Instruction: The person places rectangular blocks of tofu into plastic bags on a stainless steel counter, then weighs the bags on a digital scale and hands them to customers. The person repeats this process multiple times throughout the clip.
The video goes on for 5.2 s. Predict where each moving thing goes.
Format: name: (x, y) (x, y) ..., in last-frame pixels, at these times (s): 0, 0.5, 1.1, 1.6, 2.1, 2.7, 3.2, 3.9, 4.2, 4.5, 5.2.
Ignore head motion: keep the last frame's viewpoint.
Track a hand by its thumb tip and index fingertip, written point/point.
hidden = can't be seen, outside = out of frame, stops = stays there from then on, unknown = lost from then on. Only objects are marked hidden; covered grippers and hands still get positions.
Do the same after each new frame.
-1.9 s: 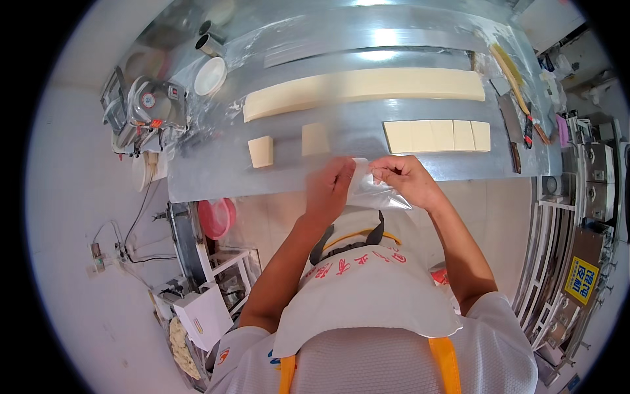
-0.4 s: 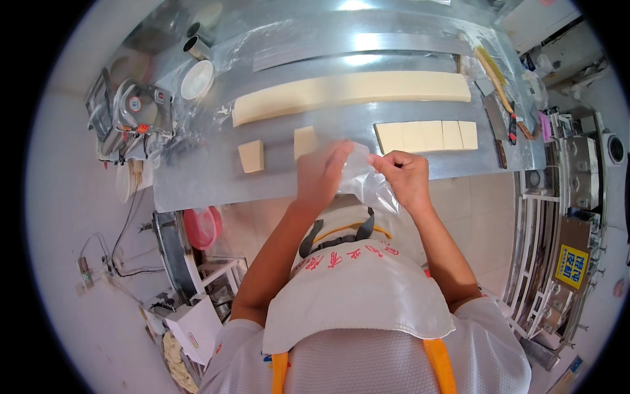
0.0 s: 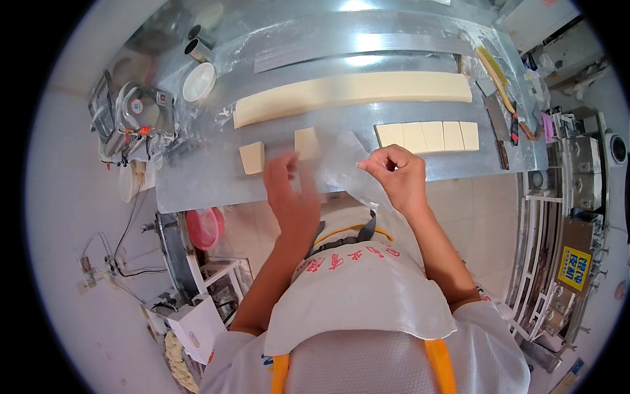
clear plastic bag: (352, 172) (360, 170) (359, 176) (333, 194) (250, 190) (218, 177) (224, 176) (217, 173) (225, 169) (222, 170) (215, 174)
pale yellow rectangular block: (253, 158) (253, 158) (253, 158) (253, 158) (253, 158) (253, 158) (253, 158) (253, 158) (253, 158) (253, 158) (264, 202)
left hand: (310, 163)/(304, 151) (353, 174)/(356, 166) (349, 177)/(353, 176) (279, 169)/(281, 170) (212, 182)/(212, 180) (187, 175)/(184, 177) (200, 177)/(201, 177) (201, 180)/(193, 170) (216, 186)/(211, 169) (218, 185)/(213, 176) (262, 204)/(266, 201)
right hand: (365, 164)/(374, 166) (365, 176)/(363, 170) (368, 180)/(375, 179) (383, 191)/(374, 178) (264, 180)/(256, 164) (236, 160)/(234, 154) (233, 159)/(230, 146) (221, 183)/(220, 162) (227, 180)/(223, 161) (241, 145)/(239, 141) (265, 191)/(265, 185)

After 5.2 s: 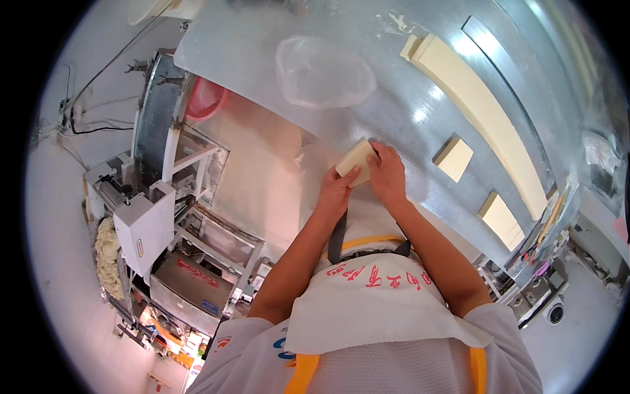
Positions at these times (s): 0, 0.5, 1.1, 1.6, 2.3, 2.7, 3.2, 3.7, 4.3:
clear plastic bag: (324, 73) (324, 73) (324, 73) (324, 73) (324, 73) (324, 73) (324, 73) (303, 72) (321, 62)
pale yellow rectangular block: (356, 163) (386, 123) (459, 167) (442, 164) (468, 136) (314, 81) (306, 59) (302, 57) (304, 53)
left hand: (355, 166)/(355, 159) (366, 121)/(364, 111) (483, 174)/(466, 162) (434, 153)/(420, 147) (393, 144)/(401, 157) (291, 77)/(319, 71) (308, 65)/(291, 67) (337, 98)/(338, 90) (359, 109)/(355, 94)
right hand: (372, 157)/(374, 146) (456, 166)/(445, 160) (474, 143)/(447, 129) (451, 167)/(446, 144) (478, 137)/(480, 116) (317, 71)/(314, 65) (311, 50)/(313, 43) (307, 45)/(310, 35) (456, 92)/(455, 87)

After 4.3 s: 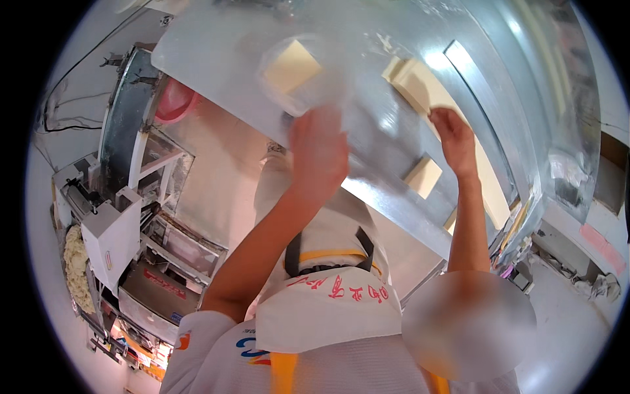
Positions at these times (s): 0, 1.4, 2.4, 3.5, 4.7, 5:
clear plastic bag: (299, 76) (299, 76) (299, 76) (299, 76) (307, 92) (303, 91)
pale yellow rectangular block: (292, 67) (292, 67) (292, 67) (292, 67) (297, 74) (286, 81)
pale yellow rectangular block: (423, 177) (378, 181) (437, 168) (311, 79) (315, 99) (314, 99)
left hand: (341, 131)/(340, 117) (367, 173)/(356, 167) (340, 172)/(335, 166) (297, 75)/(299, 76) (296, 66)/(282, 48) (265, 71)/(262, 67)
right hand: (435, 119)/(434, 113) (438, 199)/(428, 196) (455, 173)/(452, 156) (317, 69)/(313, 67) (331, 120)/(338, 121) (340, 118)/(341, 118)

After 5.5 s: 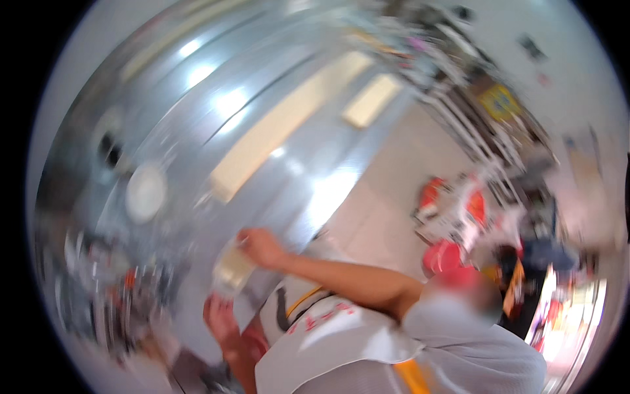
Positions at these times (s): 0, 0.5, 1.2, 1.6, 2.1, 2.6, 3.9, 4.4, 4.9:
clear plastic bag: (231, 270) (233, 279) (255, 273) (368, 199) (460, 133) (495, 117) (551, 184) (564, 200) (571, 216)
pale yellow rectangular block: (227, 275) (224, 280) (244, 279) (344, 205) (447, 135) (486, 115) (548, 181) (562, 197) (568, 213)
pale yellow rectangular block: (237, 261) (235, 270) (259, 265) (364, 200) (454, 143) (488, 124) (547, 187) (561, 203) (567, 218)
left hand: (223, 302)/(221, 298) (203, 300)/(200, 293) (209, 279)/(208, 268) (329, 199)/(329, 191) (447, 117)/(444, 120) (491, 102)/(490, 106) (553, 178)/(552, 180) (566, 194)/(565, 196) (575, 213)/(575, 214)
right hand: (242, 248)/(242, 240) (231, 251)/(237, 249) (255, 231)/(258, 231) (394, 182)/(382, 183) (476, 138)/(468, 135) (504, 130)/(500, 129) (555, 192)/(553, 193) (569, 208)/(567, 208) (577, 223)/(576, 222)

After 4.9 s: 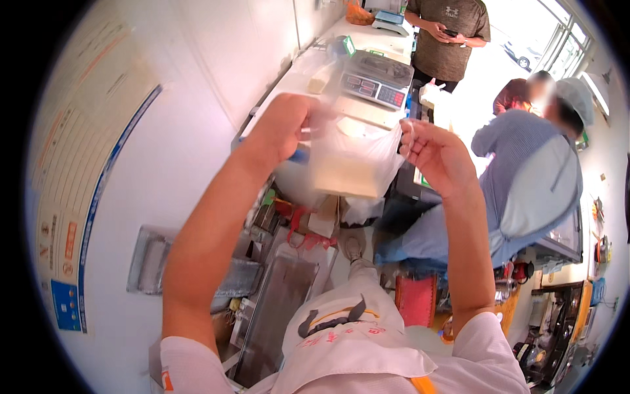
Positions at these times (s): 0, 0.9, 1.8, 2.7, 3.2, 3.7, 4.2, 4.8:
clear plastic bag: (352, 158) (380, 54) (380, 58) stops
pale yellow rectangular block: (330, 173) (368, 63) stops
pale yellow rectangular block: (361, 179) (384, 67) stops
thin pale yellow block: hidden (348, 121) (348, 121) (348, 121) (345, 122) (346, 102) (390, 31) (383, 39)
clear plastic bag: hidden (349, 131) (349, 131) (352, 144) (353, 141) (349, 148) (346, 133) (346, 133)
left hand: (324, 104)/(330, 110) (364, 30)/(363, 33) (305, 240)/(305, 242) (328, 138)/(324, 140) (323, 130)/(323, 131) (319, 137)/(317, 142) (366, 42)/(358, 41) (368, 32)/(368, 35)
right hand: (420, 126)/(409, 126) (409, 39)/(406, 40) (383, 148)/(381, 148) (346, 138)/(335, 132) (345, 134)/(335, 126) (351, 115)/(348, 113) (394, 29)/(393, 29) (384, 42)/(382, 41)

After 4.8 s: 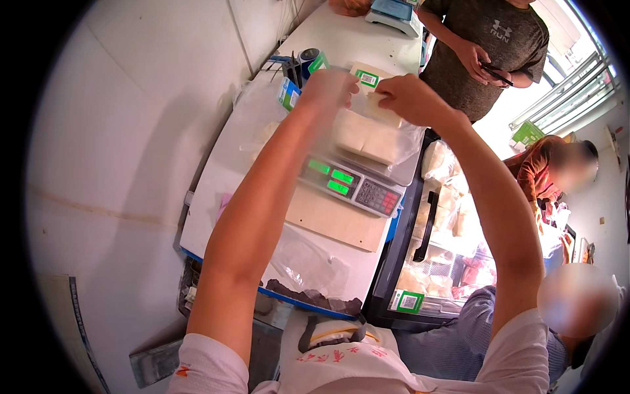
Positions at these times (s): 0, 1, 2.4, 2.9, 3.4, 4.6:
thin pale yellow block: (385, 108) (376, 133) (377, 134) (378, 134) (377, 136) (385, 137)
left hand: (355, 78)/(355, 84) (358, 78)/(358, 80) (363, 86)/(362, 83) (362, 87)/(362, 83) (365, 90)/(361, 83) (282, 174)/(280, 181)
right hand: (385, 105)/(381, 96) (387, 129)/(384, 129) (378, 153)/(380, 115) (379, 159)/(379, 114) (378, 159)/(380, 113) (402, 124)/(398, 111)

